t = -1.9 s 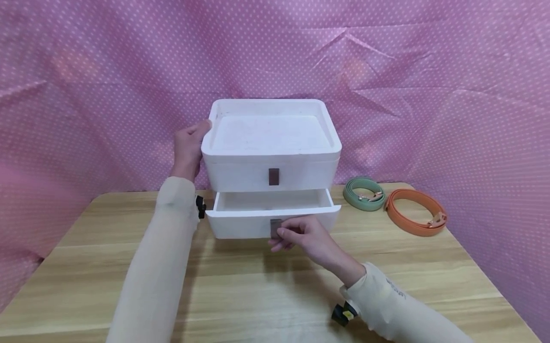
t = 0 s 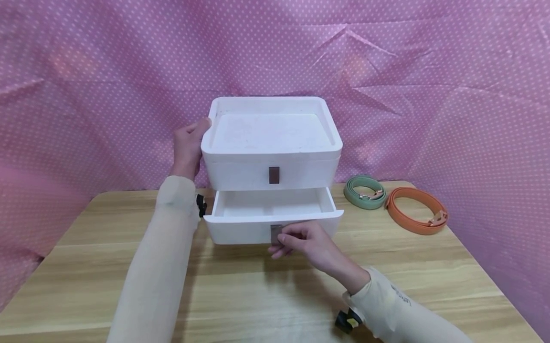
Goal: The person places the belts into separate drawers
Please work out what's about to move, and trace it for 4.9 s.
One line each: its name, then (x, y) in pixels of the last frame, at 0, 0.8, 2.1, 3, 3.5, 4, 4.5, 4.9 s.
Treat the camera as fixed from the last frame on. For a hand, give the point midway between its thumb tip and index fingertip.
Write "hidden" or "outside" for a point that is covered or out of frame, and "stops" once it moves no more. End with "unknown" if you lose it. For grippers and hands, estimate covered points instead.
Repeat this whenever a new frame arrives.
right hand: (272, 241) (273, 243) (273, 246) (272, 250) (271, 252) stops

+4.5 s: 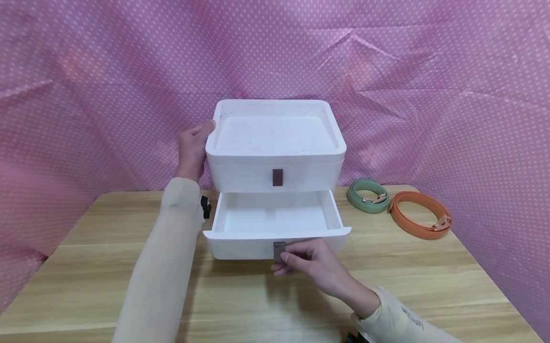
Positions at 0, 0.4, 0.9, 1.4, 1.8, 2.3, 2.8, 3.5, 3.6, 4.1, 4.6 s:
right hand: (275, 258) (274, 259) (275, 264) (276, 267) (276, 268) (277, 270) (277, 273) (280, 274) (279, 274) (277, 270) (326, 282)

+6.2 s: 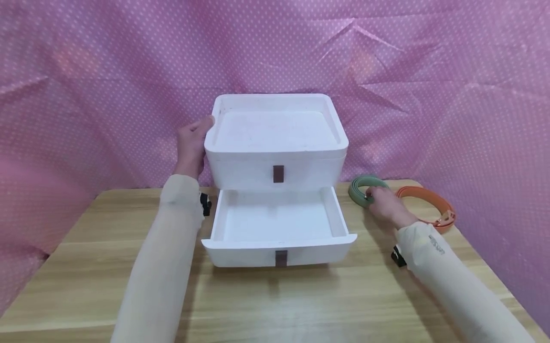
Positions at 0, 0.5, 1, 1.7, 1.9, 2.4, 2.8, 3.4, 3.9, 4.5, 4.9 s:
coiled green belt: (369, 191) (369, 192) (370, 190) (383, 188) (385, 186) (381, 194) (376, 196) (368, 193) (353, 195) (317, 198) (307, 206)
right hand: (365, 199) (363, 199) (363, 193) (376, 192) (379, 192) (379, 199) (377, 203) (367, 202) (358, 210) (325, 210) (315, 216)

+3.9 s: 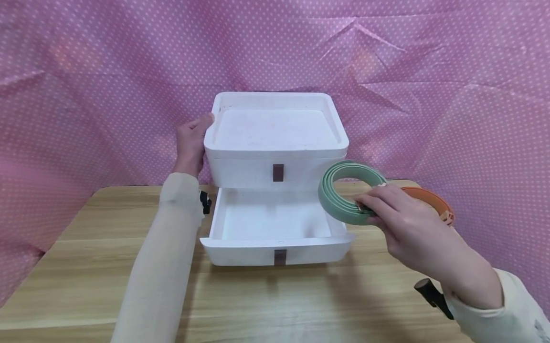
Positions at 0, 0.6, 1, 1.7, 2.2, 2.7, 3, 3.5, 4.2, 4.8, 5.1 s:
coiled green belt: (352, 192) (316, 195) (306, 203) (291, 214) (286, 211) (282, 212) (283, 212) (283, 212) (281, 208) stops
right hand: (356, 208) (324, 208) (314, 213) (296, 221) (288, 220) (283, 224) (284, 226) (283, 225) (274, 252) (277, 282) (278, 281)

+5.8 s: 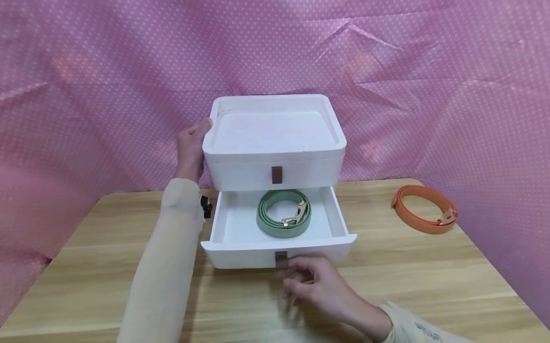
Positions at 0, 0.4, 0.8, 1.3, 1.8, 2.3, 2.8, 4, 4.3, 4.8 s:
white plastic drawer with brown pull tab: (278, 231) (278, 231) (279, 232) (279, 232) (278, 228) (276, 225) (277, 223) stops
right hand: (276, 276) (275, 277) (272, 269) (274, 274) (270, 263) (270, 258) (269, 254) (269, 248) stops

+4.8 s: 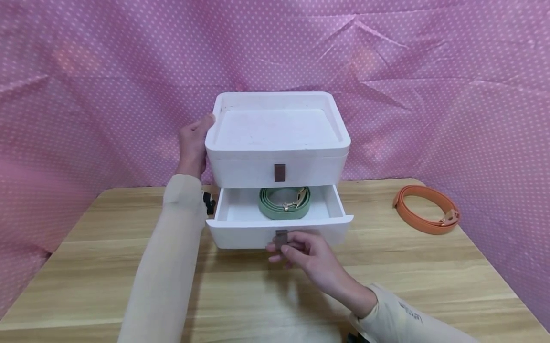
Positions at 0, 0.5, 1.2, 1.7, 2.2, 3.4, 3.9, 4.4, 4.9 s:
white plastic drawer with brown pull tab: (279, 219) (278, 216) (277, 214) (277, 212) (278, 213) (278, 210) stops
right hand: (273, 245) (271, 239) (270, 238) (270, 235) (271, 234) (272, 230) (272, 228) (272, 225) (273, 224)

